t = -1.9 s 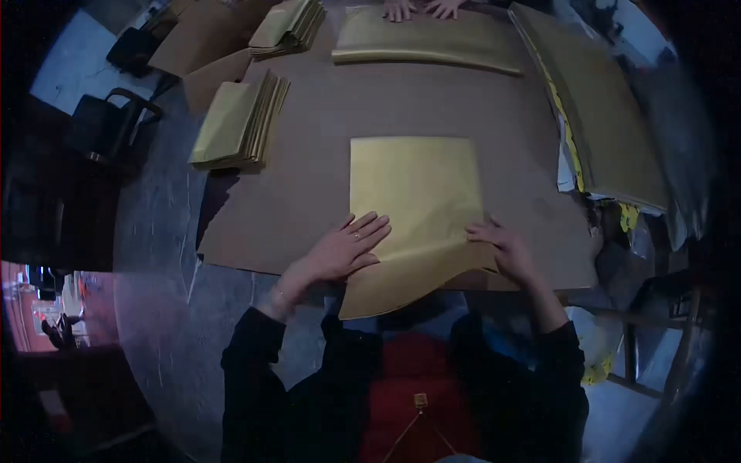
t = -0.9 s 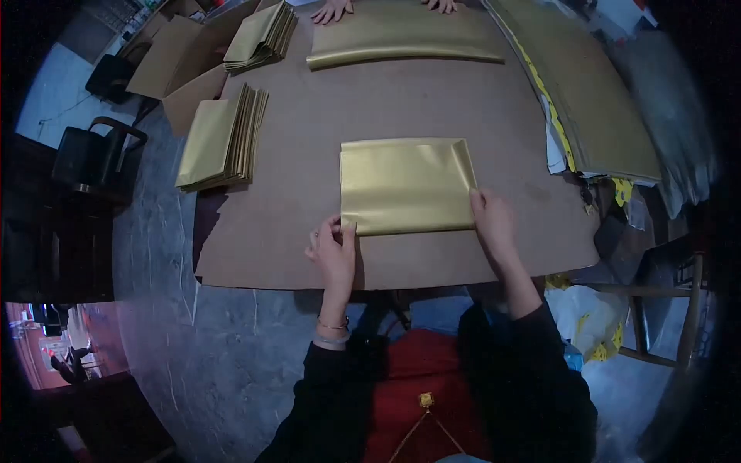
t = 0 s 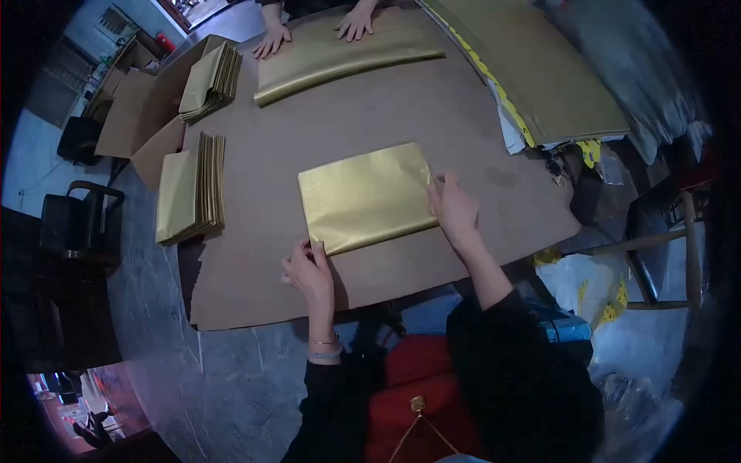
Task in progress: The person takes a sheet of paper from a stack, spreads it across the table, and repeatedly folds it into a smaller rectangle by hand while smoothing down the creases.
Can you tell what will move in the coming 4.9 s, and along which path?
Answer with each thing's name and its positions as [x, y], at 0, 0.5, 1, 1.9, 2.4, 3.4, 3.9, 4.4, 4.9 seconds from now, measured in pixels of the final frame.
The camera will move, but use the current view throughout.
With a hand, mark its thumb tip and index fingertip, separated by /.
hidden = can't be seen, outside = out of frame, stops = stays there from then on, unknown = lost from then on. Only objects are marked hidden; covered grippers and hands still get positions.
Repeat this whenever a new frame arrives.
left hand: [319, 244]/[308, 242] [320, 244]/[308, 242] [319, 245]/[309, 242] [336, 238]/[340, 224] [357, 237]/[343, 222] [352, 240]/[341, 222] stops
right hand: [431, 188]/[444, 177] [429, 186]/[442, 180] [431, 185]/[442, 182] [430, 187]/[441, 184] [433, 185]/[446, 182] [401, 189]/[395, 166] [411, 183]/[411, 155] [450, 199]/[452, 207] [443, 217]/[451, 226]

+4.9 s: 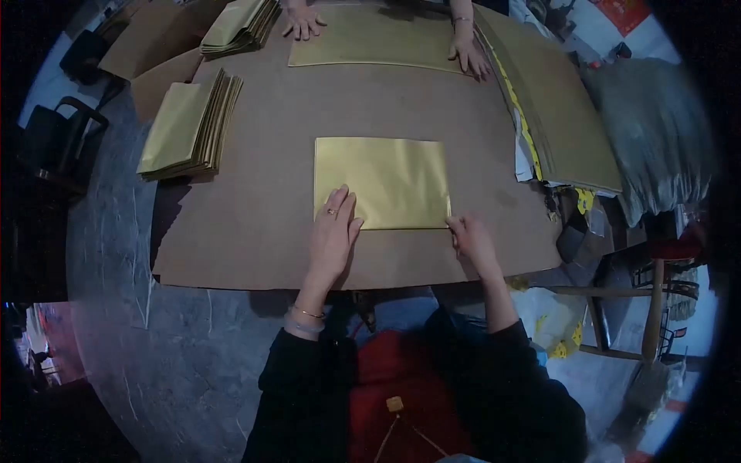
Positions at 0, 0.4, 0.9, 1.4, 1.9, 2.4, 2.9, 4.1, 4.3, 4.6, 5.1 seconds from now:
gold paper sheet: [382, 183] [381, 183] [380, 184] [385, 189] [414, 189] [395, 185] [374, 137] [169, 58] [170, 113] [170, 124] [173, 127]
left hand: [358, 220]/[350, 197] [359, 220]/[351, 197] [359, 219]/[333, 191] [337, 233]/[328, 206] [348, 246]/[333, 214] [333, 261]/[316, 231] [353, 265]/[328, 235] [146, 120]/[153, 107] [159, 145]/[162, 140] [170, 162]/[174, 158] [173, 160]/[176, 154]
right hand: [449, 220]/[452, 231] [456, 231]/[448, 225] [448, 224]/[466, 226] [382, 236]/[386, 206] [428, 245]/[447, 218] [428, 234]/[431, 203] [441, 193]/[441, 184] [405, 238]/[394, 235] stops

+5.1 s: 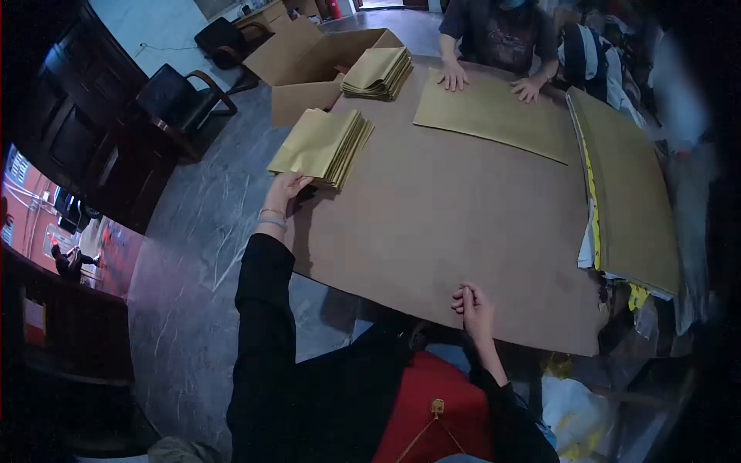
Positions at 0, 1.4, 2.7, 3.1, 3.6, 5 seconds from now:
left hand: [302, 168]/[305, 165] [405, 268]/[402, 267] [406, 266]/[403, 266] [405, 266]/[402, 265] [406, 266]/[401, 265] [617, 259]/[614, 252]
right hand: [466, 289]/[460, 284] [619, 272]/[622, 263] [626, 262]/[633, 256] [625, 262]/[630, 259] [622, 261]/[630, 255] [624, 259]/[623, 260]

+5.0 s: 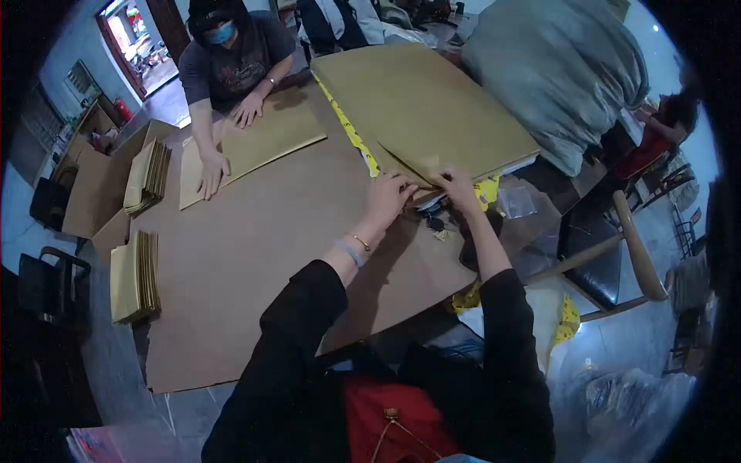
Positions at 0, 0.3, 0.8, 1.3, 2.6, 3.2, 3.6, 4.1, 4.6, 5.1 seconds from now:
gold paper sheet: [423, 110] [423, 110] [423, 110] [423, 110] [391, 110] [344, 127] [303, 255] [275, 301] [255, 292] [278, 300]
left hand: [415, 187]/[409, 182] [416, 186]/[411, 183] [416, 183]/[409, 180] [412, 177]/[411, 174] [398, 219]/[396, 202] [289, 259]/[322, 247] [188, 313]/[185, 295] [194, 374]/[192, 358] [165, 377]/[171, 359] [182, 393]/[190, 372]
right hand: [431, 177]/[434, 177] [438, 170]/[438, 163] [430, 183]/[428, 180] [426, 180]/[430, 171] [321, 176]/[308, 161] [446, 69]/[378, 4] [472, 266]/[477, 249] [432, 312]/[448, 281] [426, 334]/[417, 326] [372, 289]/[379, 260]

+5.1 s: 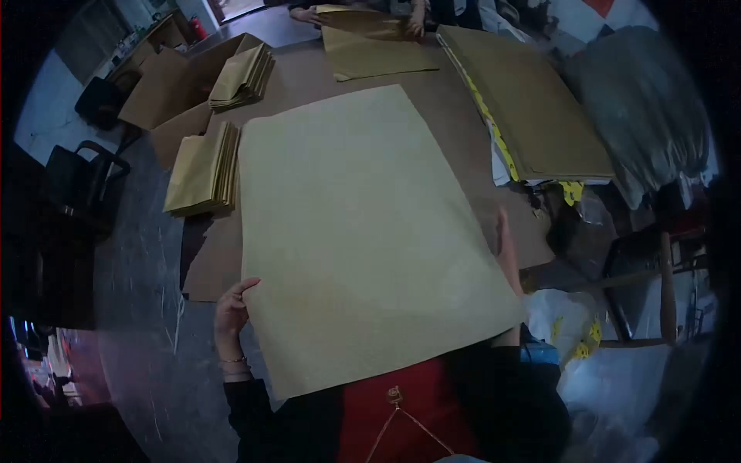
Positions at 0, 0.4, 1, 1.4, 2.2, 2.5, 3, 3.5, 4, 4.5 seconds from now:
gold paper sheet: [365, 231] [359, 223] [376, 229] [368, 217] [365, 183] [370, 188] stops
left hand: [239, 305]/[256, 282] [258, 290]/[257, 267] [272, 273]/[278, 263] [259, 238]/[266, 233] [263, 234]/[265, 238] [266, 233]/[266, 236] [262, 246]/[258, 245] [271, 246]/[260, 238] stops
right hand: [484, 237]/[499, 212] [470, 249]/[457, 246] [497, 263]/[490, 242] [490, 215]/[486, 213] [473, 174]/[467, 181] [487, 198]/[480, 206] [483, 207]/[487, 215] [480, 199]/[486, 205] stops

